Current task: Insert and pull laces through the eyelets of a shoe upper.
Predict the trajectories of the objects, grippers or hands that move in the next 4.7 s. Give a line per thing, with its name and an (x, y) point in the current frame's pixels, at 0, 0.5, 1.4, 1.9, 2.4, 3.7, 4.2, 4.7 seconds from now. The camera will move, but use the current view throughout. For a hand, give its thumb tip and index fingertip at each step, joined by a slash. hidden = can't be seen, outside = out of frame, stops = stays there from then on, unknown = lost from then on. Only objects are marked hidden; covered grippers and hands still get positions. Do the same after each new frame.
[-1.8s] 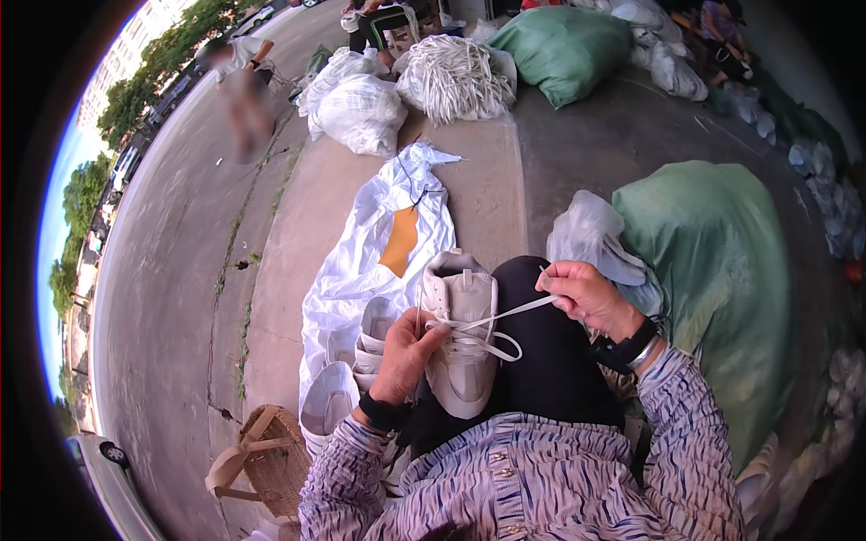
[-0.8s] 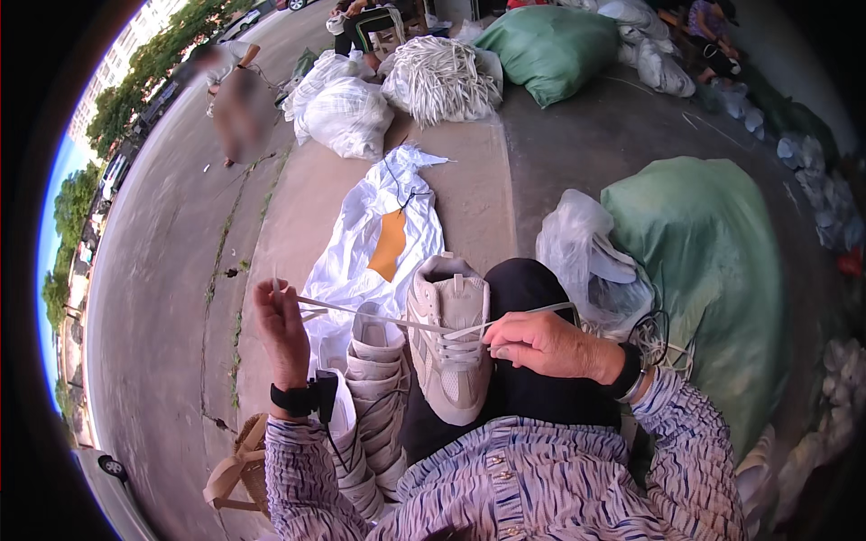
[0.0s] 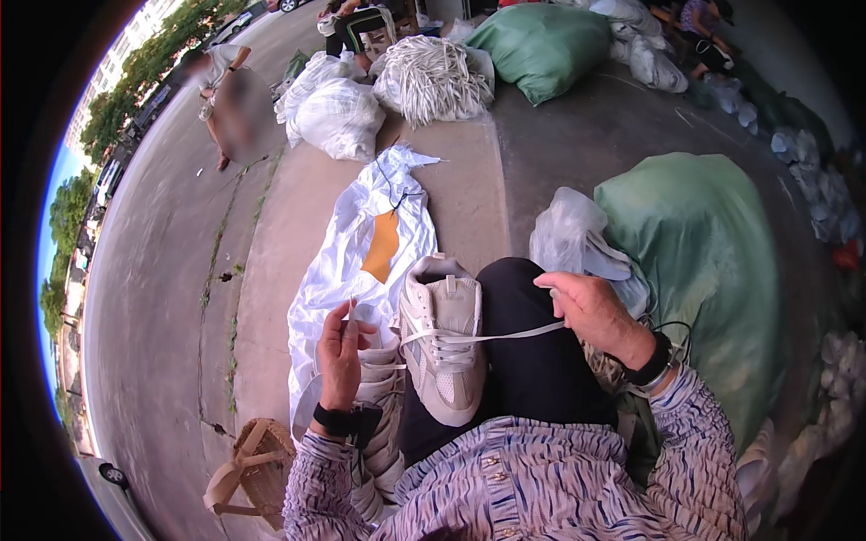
white flat shoelace: (449, 339) (450, 345) (449, 344) (444, 356) (448, 357) (472, 343) (481, 339) (481, 335)
left hand: (352, 323)/(358, 315) (411, 340)/(417, 345) (421, 337)/(419, 343) (421, 342)/(434, 319) (435, 330)/(433, 327) (438, 326)/(435, 321) (451, 330)/(455, 319) (459, 334)/(458, 324)
right hand: (561, 293)/(542, 281) (489, 324)/(496, 320) (496, 337)/(493, 335) (478, 328)/(473, 323) (478, 326)/(468, 315) (497, 289)/(485, 294) (504, 281)/(492, 276) (505, 275)/(501, 272)

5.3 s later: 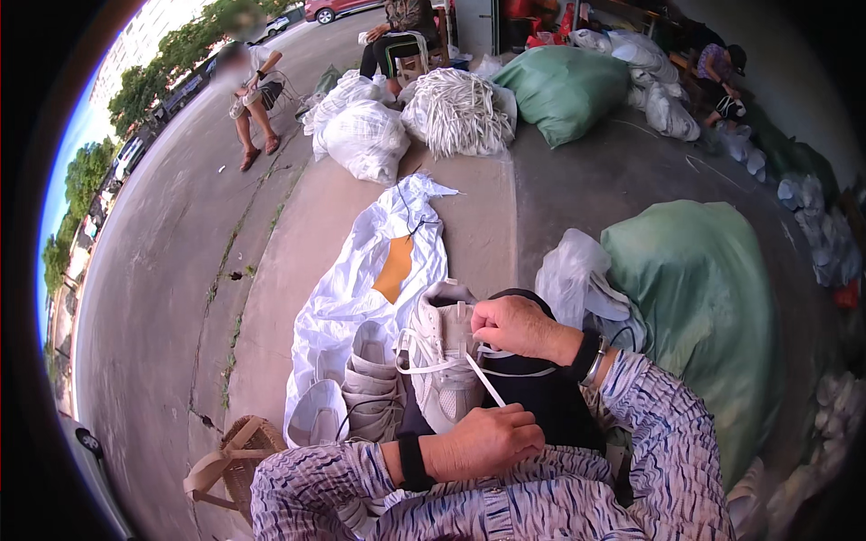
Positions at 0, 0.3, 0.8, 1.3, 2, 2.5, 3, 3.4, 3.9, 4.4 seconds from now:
left hand: (531, 450)/(537, 438) (462, 336)/(464, 327) (441, 345)/(441, 345) (462, 349)/(459, 340) (382, 310)/(403, 313) (226, 320)/(238, 313) (424, 379)/(433, 365) (435, 335)/(430, 327) (425, 365)/(417, 354) (412, 337)/(411, 337)
right hand: (480, 333)/(481, 331) (482, 333)/(485, 330) (477, 338)/(479, 334) (470, 336)/(476, 336) (498, 359)/(503, 370) (699, 288)/(692, 296) (700, 270)/(693, 259) (517, 338)/(507, 324) (549, 318)/(547, 310) (503, 365)/(502, 362)

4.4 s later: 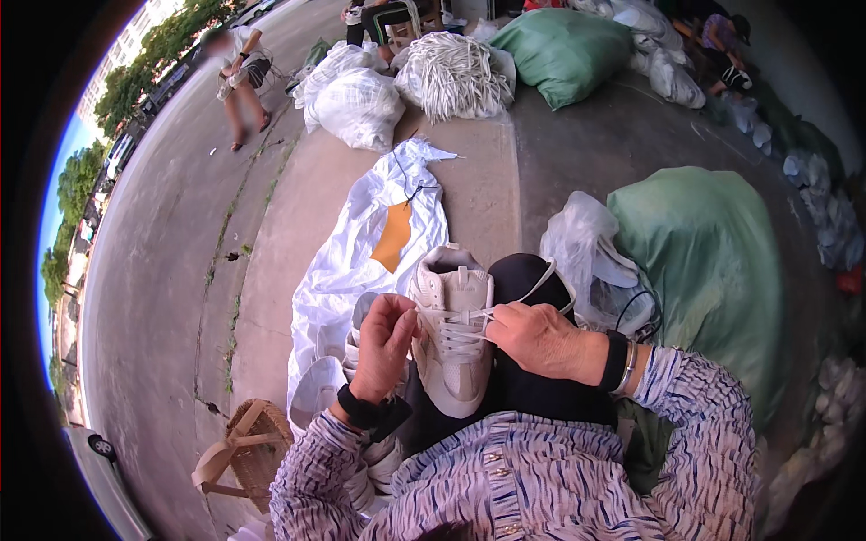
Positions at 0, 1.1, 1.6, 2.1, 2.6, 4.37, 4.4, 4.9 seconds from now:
left hand: (412, 310)/(410, 310) (413, 300)/(415, 297) (354, 278)/(355, 270) (344, 281)/(347, 274) (425, 329)/(427, 311) (423, 318)/(423, 324) (424, 318)/(424, 325) (434, 315)/(431, 318)
right hand: (509, 337)/(508, 334) (507, 317)/(503, 314) (506, 342)/(500, 335) (518, 334)/(520, 326) (590, 291)/(582, 280) (498, 316)/(501, 316) stops

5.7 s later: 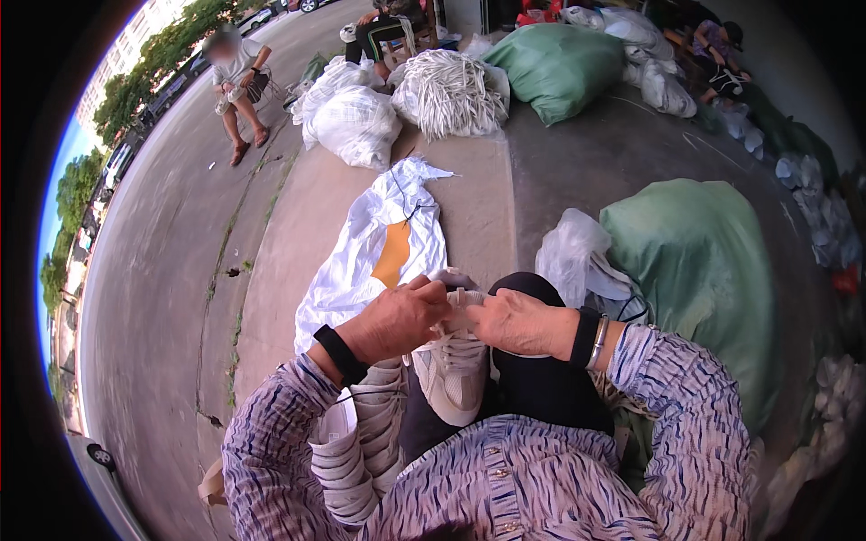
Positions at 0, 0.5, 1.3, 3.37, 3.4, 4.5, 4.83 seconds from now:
white sneaker upper: (452, 348) (457, 346) (460, 336) (455, 336) (455, 335) (455, 335) (457, 328)
white flat shoelace: (459, 346) (464, 346) (488, 325) (463, 321) (464, 320) (480, 316) (512, 272)
left hand: (436, 338)/(447, 317) (432, 334)/(443, 321) (466, 361)/(466, 348) (439, 337)/(437, 320) (442, 338)/(439, 322) (438, 298)/(443, 277) (472, 273)/(480, 292)
right hand: (492, 328)/(488, 326) (486, 327)/(490, 326) (494, 255)/(484, 251) (488, 256)/(490, 253) (489, 263)/(492, 261) (757, 152)/(759, 152) (782, 134)/(775, 142)

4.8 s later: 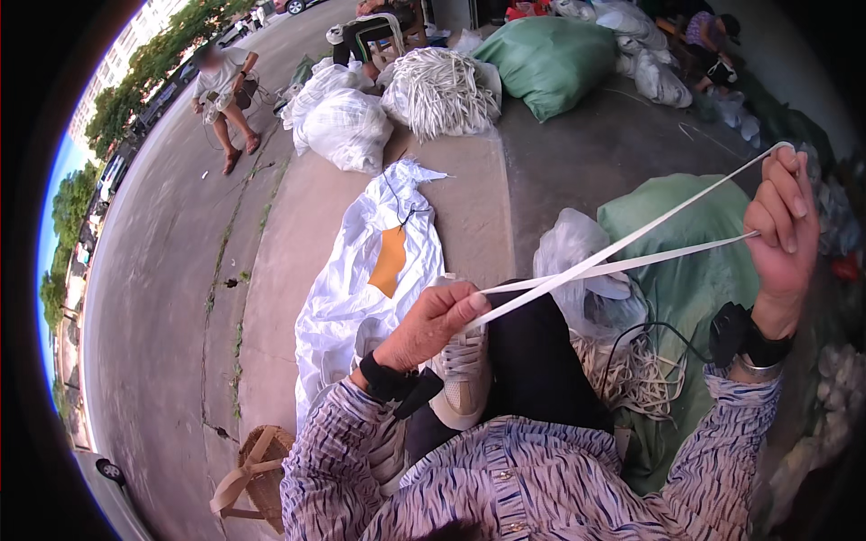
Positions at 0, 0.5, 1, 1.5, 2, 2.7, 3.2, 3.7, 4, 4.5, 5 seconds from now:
white flat shoelace: (507, 300) (460, 336) (454, 342) (455, 343) (455, 346) (453, 346) (459, 359) (461, 354) (459, 359) (451, 339) (461, 335)
left hand: (468, 293)/(477, 311) (241, 318)/(249, 313) (387, 312)/(396, 314) (417, 340)/(425, 347) (422, 340)/(429, 353) (427, 337)/(426, 324) (443, 344)/(437, 336) (440, 308)/(448, 315) (436, 307)/(446, 307) (428, 306)/(442, 313) (338, 309)/(353, 306)
right hand: (793, 148)/(786, 159) (716, 242)/(704, 253) (497, 316)/(496, 312) (489, 323)/(495, 321) (485, 332)/(490, 329) (487, 328)/(481, 323) (490, 334)/(486, 328) (458, 304)/(455, 300) (441, 323)/(445, 324) (479, 253)/(474, 255) (507, 287)/(505, 289)

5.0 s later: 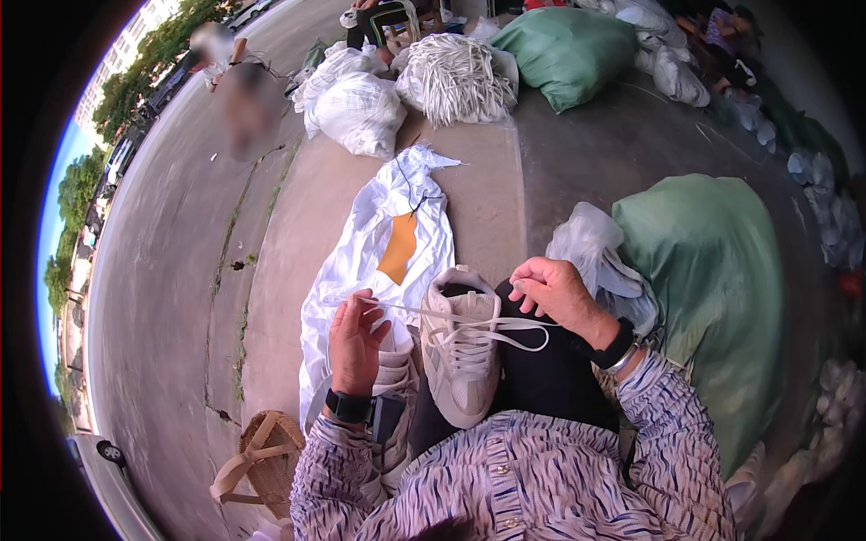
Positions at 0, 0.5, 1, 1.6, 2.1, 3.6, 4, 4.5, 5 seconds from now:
left hand: (347, 298)/(362, 295) (376, 312)/(386, 319) (427, 343)/(427, 345) (434, 324)/(435, 333) (435, 325)/(435, 334) (433, 319)/(437, 340) (419, 329)/(431, 340) (403, 498)/(402, 500) (414, 503)/(417, 503)
right hand: (521, 281)/(519, 283) (510, 317)/(513, 318) (504, 324)/(502, 318) (487, 320)/(491, 317) (495, 262)/(499, 258) (503, 278)/(505, 277) (539, 280)/(541, 274) (575, 330)/(570, 309) (577, 325)/(572, 306)

